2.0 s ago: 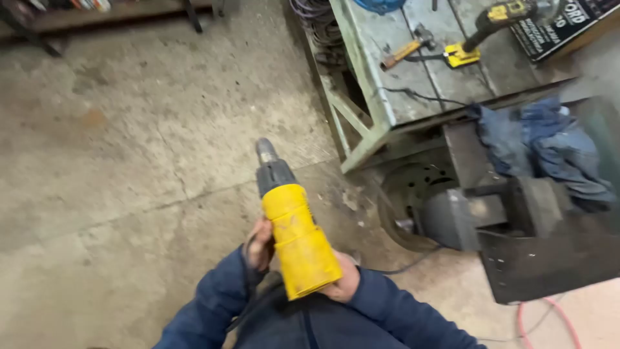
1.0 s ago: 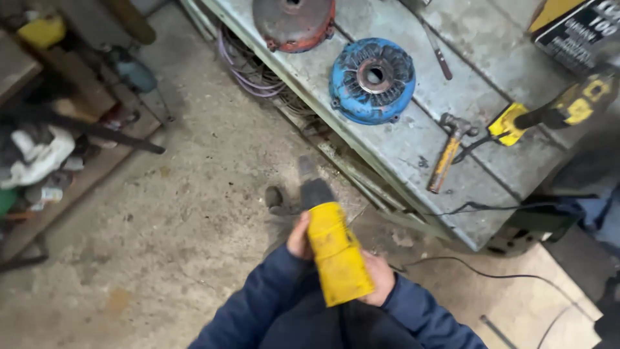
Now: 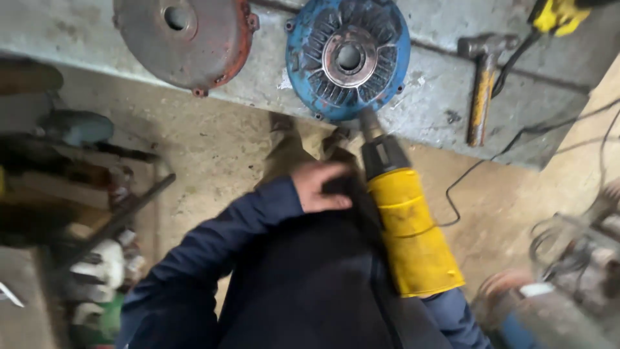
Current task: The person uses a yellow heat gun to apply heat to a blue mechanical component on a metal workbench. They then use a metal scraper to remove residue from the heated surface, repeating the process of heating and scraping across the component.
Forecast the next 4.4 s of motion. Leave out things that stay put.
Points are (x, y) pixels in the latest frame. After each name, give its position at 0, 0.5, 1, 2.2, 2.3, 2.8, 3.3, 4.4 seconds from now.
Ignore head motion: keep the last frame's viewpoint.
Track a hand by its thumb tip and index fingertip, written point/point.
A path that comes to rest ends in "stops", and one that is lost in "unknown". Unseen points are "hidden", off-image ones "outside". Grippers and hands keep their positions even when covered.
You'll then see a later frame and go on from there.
yellow heat gun: (403, 211) (455, 249) (424, 251) (382, 233) stops
left hand: (345, 205)/(349, 170) (338, 114)/(342, 36) (344, 109)/(350, 51) (335, 39)/(352, 41) (329, 23)/(343, 35) (320, 9)/(371, 36) (324, 13)/(369, 36) (328, 20)/(364, 46)
right hand: (406, 244)/(414, 216) (405, 281)/(423, 263) (443, 264)/(452, 236) (440, 261)/(434, 235) (437, 262)/(430, 236) (435, 264)/(424, 239) (435, 260)/(422, 236) (426, 237)/(409, 215)

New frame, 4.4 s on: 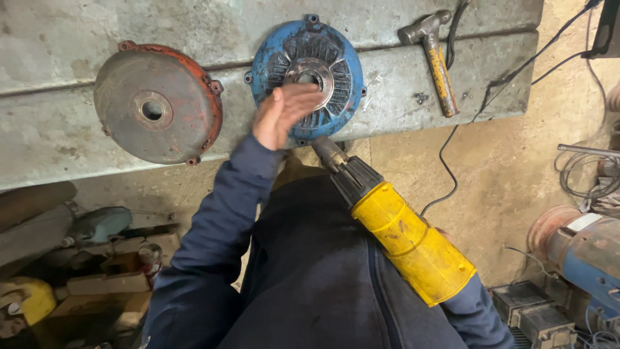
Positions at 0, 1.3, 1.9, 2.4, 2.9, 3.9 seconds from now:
yellow heat gun: (395, 226) (366, 205) (366, 204) (363, 205) (359, 201) (346, 213)
left hand: (273, 88)/(312, 89) (331, 175)/(351, 185) (331, 174)/(351, 183) (328, 174)/(348, 186) (323, 174)/(343, 182) (319, 186)/(353, 189)
right hand: (437, 217)/(413, 203) (370, 258)/(365, 239) (393, 235)/(372, 222) (364, 256)/(360, 235) (399, 234)/(369, 223) (348, 268)/(344, 243)

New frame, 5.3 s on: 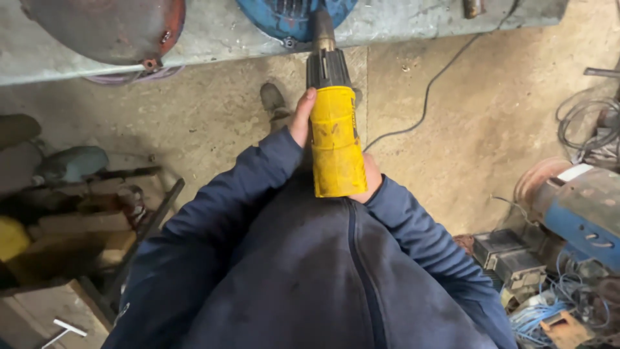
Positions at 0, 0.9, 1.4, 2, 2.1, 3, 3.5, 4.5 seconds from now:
yellow heat gun: (334, 118) (336, 115) (335, 119) (334, 119) (334, 119) (333, 119) (339, 115) (350, 106)
left hand: (311, 89)/(341, 95) (311, 83)/(346, 92) (310, 87)/(340, 95) (310, 89)/(339, 96) (309, 89)/(340, 96) (309, 87)/(339, 94) (314, 84)/(344, 89) (320, 74)/(355, 80)
right hand: (328, 177)/(321, 158) (328, 170)/(323, 149) (328, 180)/(321, 157) (328, 181)/(321, 160) (328, 180)/(321, 158) (324, 173)/(323, 148) (332, 168)/(332, 149) (347, 161)/(344, 144)

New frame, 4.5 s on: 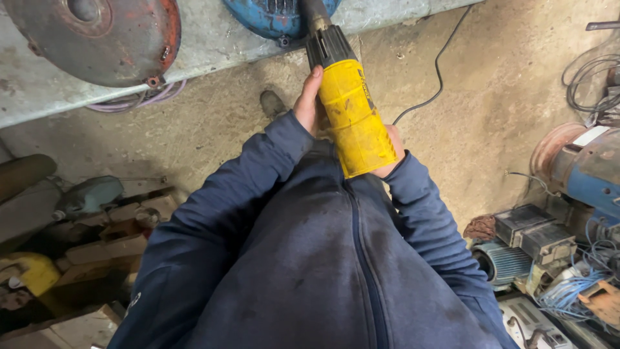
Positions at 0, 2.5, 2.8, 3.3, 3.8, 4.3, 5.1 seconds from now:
yellow heat gun: (347, 97) (310, 94) (307, 94) (307, 100) stops
left hand: (315, 68)/(350, 71) (284, 67)/(319, 68) (282, 67)/(315, 67) (282, 71)/(314, 69) stops
right hand: (348, 152)/(344, 136) outside outside outside outside outside outside

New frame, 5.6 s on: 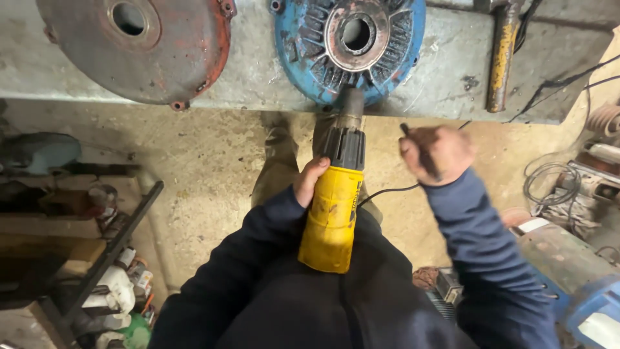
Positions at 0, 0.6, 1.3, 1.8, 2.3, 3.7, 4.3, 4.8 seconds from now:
metal scraper knife with dark handle: (407, 133) (396, 162) (411, 148) (406, 140) (447, 154) (412, 148) (400, 143) (395, 147)
left hand: (326, 161)/(352, 164) (330, 157)/(351, 172) (334, 152)/(353, 170) (335, 156)/(354, 177) (336, 154)/(360, 177) (332, 157)/(356, 174) (331, 144)/(352, 163) (327, 145)/(349, 162)
right hand: (406, 134)/(413, 137) (391, 163)/(398, 167) (421, 163)/(421, 171) (426, 155)/(416, 155) (448, 174)/(455, 165) (419, 173)/(421, 165) (396, 152)/(407, 158) (404, 158)/(404, 159)

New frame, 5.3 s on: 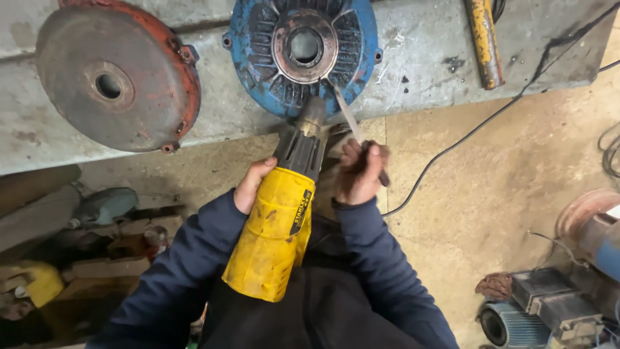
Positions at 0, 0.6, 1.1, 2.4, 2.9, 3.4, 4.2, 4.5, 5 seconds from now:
yellow heat gun: (282, 204) (291, 210) (289, 216) (288, 209) (284, 206) (285, 206) (290, 209) stops
metal scraper knife with dark handle: (359, 138) (347, 144) (344, 144) (340, 147) (340, 156) (354, 135) (351, 137) (340, 139) (349, 131)
left hand: (272, 159)/(306, 177) (281, 168)/(312, 174) (280, 174)/(307, 188) (278, 164)/(310, 183) stops
right hand: (375, 150)/(373, 152) (350, 158)/(355, 154) (344, 155)/(352, 155) (346, 153)/(355, 152) (347, 161)/(356, 160) (350, 153)/(359, 153) (346, 148)/(352, 145) (343, 147)/(351, 144) (346, 139)/(356, 140)

